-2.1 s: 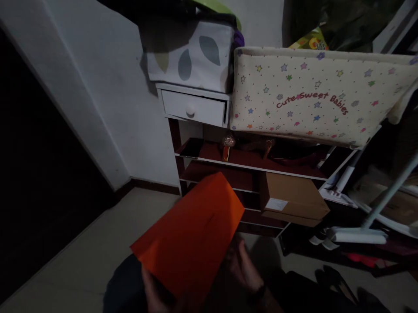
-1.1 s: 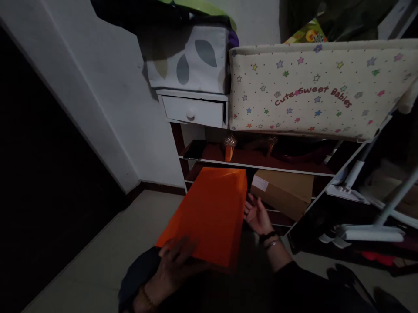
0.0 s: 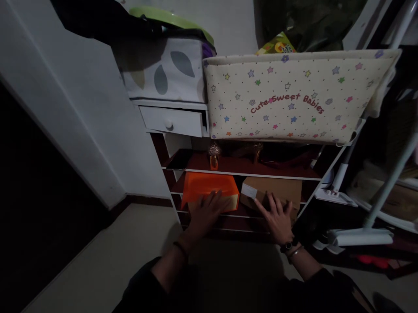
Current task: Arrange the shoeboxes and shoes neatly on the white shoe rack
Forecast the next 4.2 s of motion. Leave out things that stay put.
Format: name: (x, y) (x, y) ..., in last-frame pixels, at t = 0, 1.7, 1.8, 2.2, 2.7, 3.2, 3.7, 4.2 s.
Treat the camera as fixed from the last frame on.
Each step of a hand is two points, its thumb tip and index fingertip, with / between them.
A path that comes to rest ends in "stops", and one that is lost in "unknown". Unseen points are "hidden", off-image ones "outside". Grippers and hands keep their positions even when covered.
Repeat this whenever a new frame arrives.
right hand: (265, 211)/(255, 199) (237, 243)/(243, 243) (234, 230)/(245, 242) (295, 210)/(278, 231) (293, 211)/(278, 233) (311, 211)/(291, 228) (311, 207)/(313, 206) (265, 224)/(261, 203)

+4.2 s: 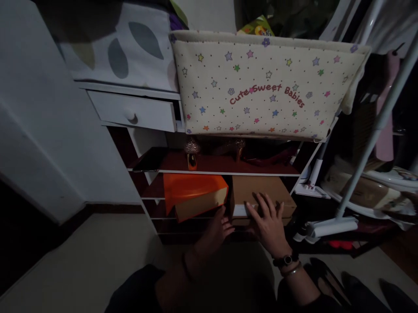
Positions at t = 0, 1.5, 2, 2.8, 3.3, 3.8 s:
brown cardboard shoebox: (261, 198) (278, 239) (277, 230) (276, 217) (270, 212) (260, 202)
right hand: (249, 226)/(245, 203) (284, 289)/(283, 289) unknown

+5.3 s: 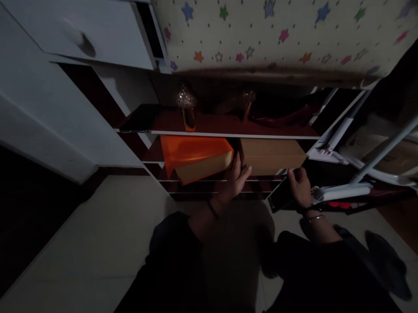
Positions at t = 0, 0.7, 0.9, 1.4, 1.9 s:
left hand: (250, 166)/(239, 151) (248, 169)/(239, 154) (248, 174)/(238, 158) (251, 171)/(236, 156) (246, 175)/(235, 159)
right hand: (289, 170)/(290, 167) (286, 172)/(296, 164) (283, 173)/(300, 161) (277, 173)/(296, 160) (276, 175)/(300, 163)

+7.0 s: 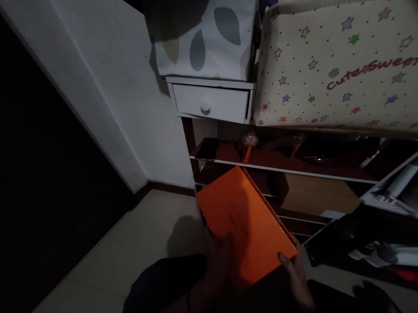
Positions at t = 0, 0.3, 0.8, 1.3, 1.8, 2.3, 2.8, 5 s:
orange shoebox: (246, 225) (246, 227) (250, 214) (250, 200) (251, 187) (252, 184) stops
brown cardboard shoebox: (318, 196) (318, 196) (318, 196) (318, 196) (318, 196) (318, 196) (318, 196) (312, 189)
left hand: (228, 229)/(213, 220) (230, 233)/(212, 220) (231, 224)/(217, 205) (231, 209)/(229, 189) (233, 182)/(234, 184) (234, 179)/(234, 182) (234, 175)/(234, 180) (229, 176)/(230, 181)
right hand: (281, 250)/(290, 234) (283, 251)/(289, 236) (280, 251)/(282, 238) (269, 238)/(283, 219) (266, 218)/(273, 198) (269, 215)/(270, 197) (266, 213)/(272, 195) (339, 189)/(328, 187)

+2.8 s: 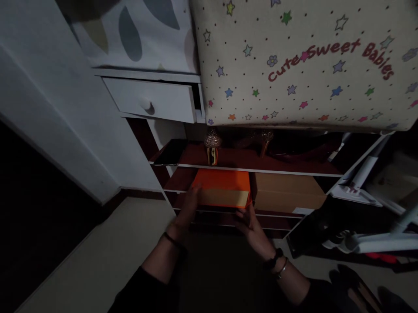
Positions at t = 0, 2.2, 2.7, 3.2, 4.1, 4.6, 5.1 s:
brown cardboard shoebox: (289, 193) (280, 191) (281, 193) (284, 195) stops
glittery gold high heel: (212, 145) (212, 145) (212, 145) (212, 145) (200, 141) stops
glittery gold high heel: (266, 140) (266, 140) (266, 140) (266, 140) (266, 140) (266, 140) (253, 143)
left hand: (201, 181)/(205, 185) (198, 182)/(200, 187) (199, 182)/(201, 184) (197, 184)/(195, 180) (210, 147)/(198, 138) (212, 149)/(201, 139) (212, 149)/(200, 141)
right hand: (235, 220)/(245, 198) (309, 187)/(300, 184) (310, 187)/(304, 183) (318, 190)/(317, 183) (335, 191)/(332, 189) (284, 148)/(290, 139) (246, 140)/(249, 136)

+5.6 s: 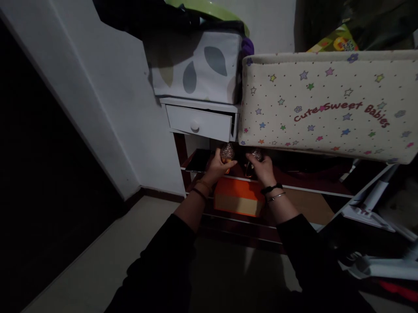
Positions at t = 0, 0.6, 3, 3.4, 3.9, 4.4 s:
dark red glossy shoe: (313, 171) (313, 171) (354, 173) (327, 171) (302, 161) (292, 161)
dark red glossy shoe: hidden hidden hidden (339, 167) (323, 167) (324, 168)
left hand: (237, 162)/(228, 152) (237, 163)/(230, 153) (340, 186)/(315, 171) (328, 175)/(306, 163) (294, 166)/(281, 160) (288, 165)/(275, 157)
right hand: (246, 153)/(250, 155) (253, 157)/(252, 154) (331, 174)/(342, 167) (324, 181)/(321, 168) (321, 157)/(324, 157) unknown

